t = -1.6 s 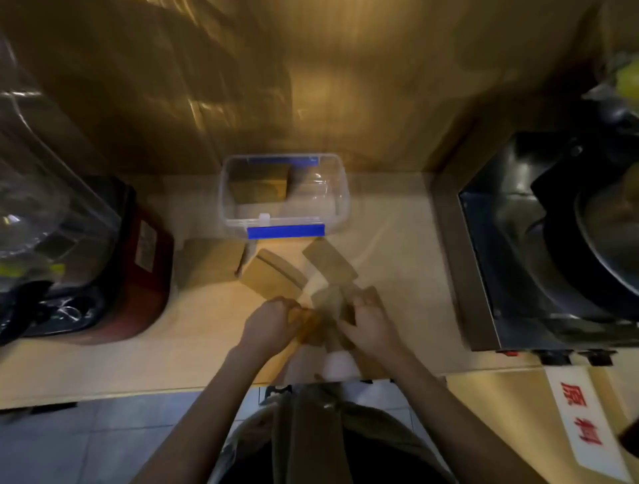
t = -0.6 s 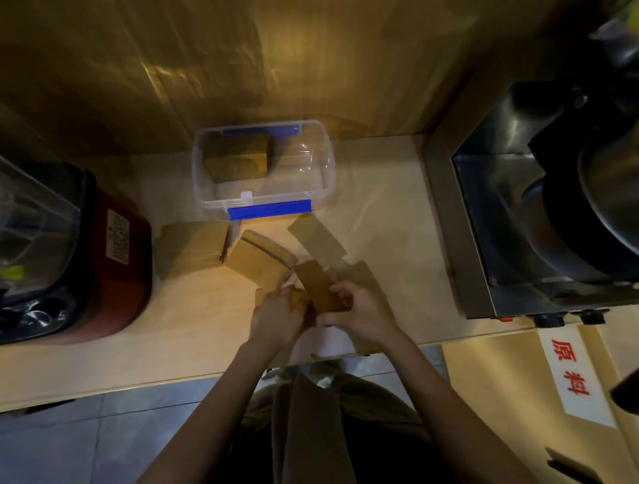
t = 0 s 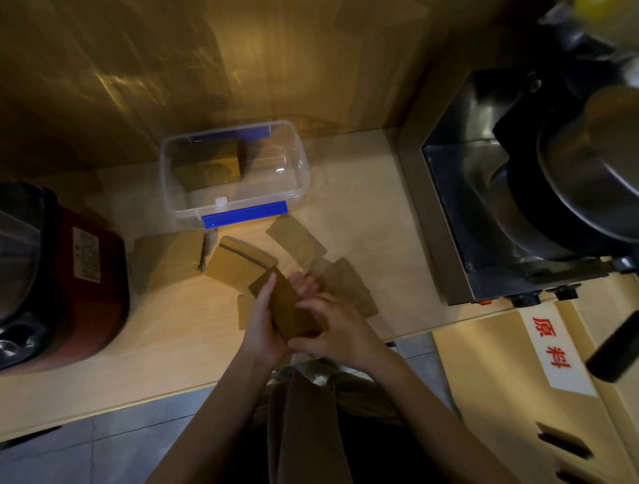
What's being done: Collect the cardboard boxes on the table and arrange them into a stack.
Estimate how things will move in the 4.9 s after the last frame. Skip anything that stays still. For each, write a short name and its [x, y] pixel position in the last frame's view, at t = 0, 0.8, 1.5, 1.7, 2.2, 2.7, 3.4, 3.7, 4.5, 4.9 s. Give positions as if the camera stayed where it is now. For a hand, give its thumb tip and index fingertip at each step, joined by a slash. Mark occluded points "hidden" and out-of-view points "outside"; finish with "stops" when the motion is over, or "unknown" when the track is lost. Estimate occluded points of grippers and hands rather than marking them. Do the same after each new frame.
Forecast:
stack of flat brown cardboard boxes: [286, 304] [264, 309] [248, 280] [248, 280] [247, 289] [235, 291] [266, 324] [259, 335] [237, 348] [215, 353]
flat brown cardboard box: [349, 286] [342, 278] [336, 280] [334, 281] [328, 283] [328, 283] [328, 283] [328, 281] [280, 284] [206, 326]
flat brown cardboard box: [297, 240] [297, 240] [288, 234] [288, 234] [284, 241] [235, 287] hidden hidden hidden hidden
left hand: [278, 273]/[306, 273] [259, 275]/[281, 272] [232, 244]/[261, 244] [233, 246]/[262, 244] [229, 255]/[259, 249] [208, 272]/[246, 256] [254, 290]/[269, 286] [242, 298]/[261, 297] [209, 313]/[234, 308] [178, 327]/[227, 300]
right hand: [289, 342]/[293, 307] [343, 303]/[359, 268] [296, 261]/[308, 233] [295, 264]/[305, 237] [287, 267]/[302, 237] [248, 324]/[241, 280] [288, 314]/[289, 299] [333, 312]/[342, 278] [289, 310]/[299, 296] [226, 350]/[231, 319]

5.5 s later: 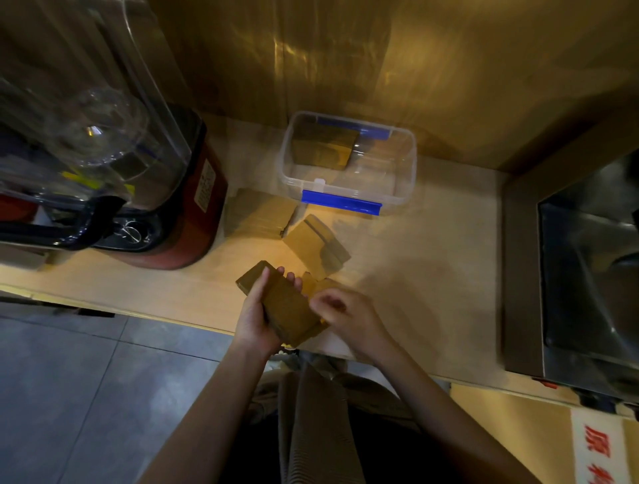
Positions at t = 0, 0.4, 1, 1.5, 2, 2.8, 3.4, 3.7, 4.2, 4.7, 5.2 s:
stack of flat brown cardboard boxes: [283, 303] [274, 301] [266, 295] [257, 282] [260, 276] [275, 290] [279, 272] [281, 275] [276, 280] [283, 277] [290, 270]
flat brown cardboard box: [319, 287] [319, 295] [305, 289] hidden hidden hidden hidden hidden hidden hidden hidden
flat brown cardboard box: [313, 248] [313, 248] [313, 248] [309, 247] [308, 247] [282, 261] [282, 269] hidden hidden hidden hidden
flat brown cardboard box: [329, 239] [329, 239] [329, 239] [329, 239] [329, 239] [329, 239] [329, 239] [329, 239] [317, 242] [318, 226] [291, 269]
left hand: [273, 268]/[285, 268] [266, 264]/[281, 265] [254, 257]/[271, 259] [242, 247]/[259, 251] [248, 242]/[264, 246] [245, 243]/[298, 245] [265, 245]/[290, 240] [264, 241]/[284, 240] [259, 244]/[279, 246] [265, 244]/[288, 244] [286, 247]/[303, 242]
right hand: [309, 302]/[308, 303] [329, 319]/[332, 286] [308, 307]/[311, 289] [307, 270]/[320, 245] [308, 276]/[321, 249] [282, 294]/[293, 252] [283, 297]/[290, 265] [307, 252]/[304, 256] [323, 267]/[329, 237] [325, 243]/[329, 232] [296, 299]/[302, 269]

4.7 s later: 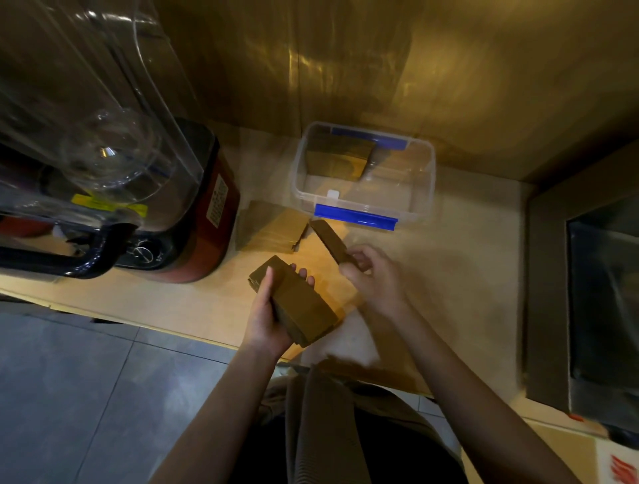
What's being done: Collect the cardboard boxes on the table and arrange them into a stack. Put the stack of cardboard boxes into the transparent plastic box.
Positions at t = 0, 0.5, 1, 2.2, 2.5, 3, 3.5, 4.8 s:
stack of flat brown cardboard boxes: [295, 301] [302, 295] [324, 292] [360, 296] [358, 295] [357, 293] [311, 258] [275, 234]
flat brown cardboard box: [332, 242] [304, 294] hidden hidden hidden hidden hidden hidden
left hand: [277, 269]/[300, 264] [299, 273]/[316, 264] [341, 287]/[341, 267] [341, 302]/[333, 274] [336, 296]/[326, 269] [333, 296]/[330, 274] [282, 256]/[284, 262] [258, 240]/[239, 234]
right hand: [338, 264]/[343, 251] [308, 326]/[315, 292] [347, 315]/[332, 305] [377, 307]/[398, 284] [380, 305]/[391, 285] [382, 304]/[382, 290] [338, 261]/[343, 262] [295, 233]/[292, 224]

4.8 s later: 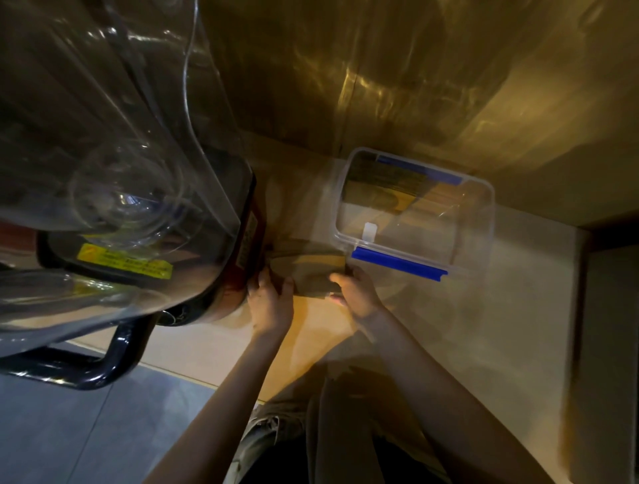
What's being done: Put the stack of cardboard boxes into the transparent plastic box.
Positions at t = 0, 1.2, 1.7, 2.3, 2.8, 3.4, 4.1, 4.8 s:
stack of flat brown cardboard boxes: [307, 274] [359, 322] [394, 350] [396, 358] [385, 353] [392, 343] [395, 340] [401, 210]
pile of flat brown cardboard boxes: [305, 267] [359, 297] hidden hidden hidden hidden hidden hidden
left hand: [288, 281]/[264, 269] [339, 335]/[322, 300] [376, 372]/[361, 315] [374, 375]/[374, 340] [376, 371]/[362, 314] [376, 357]/[357, 304] [363, 355]/[367, 315] [371, 222]/[374, 184]
right hand: [330, 276]/[326, 265] [373, 338]/[381, 310] [402, 383]/[437, 333] [400, 380]/[429, 340] [393, 371]/[418, 331] [400, 365]/[435, 325] [406, 369]/[416, 337] [408, 239]/[425, 211]

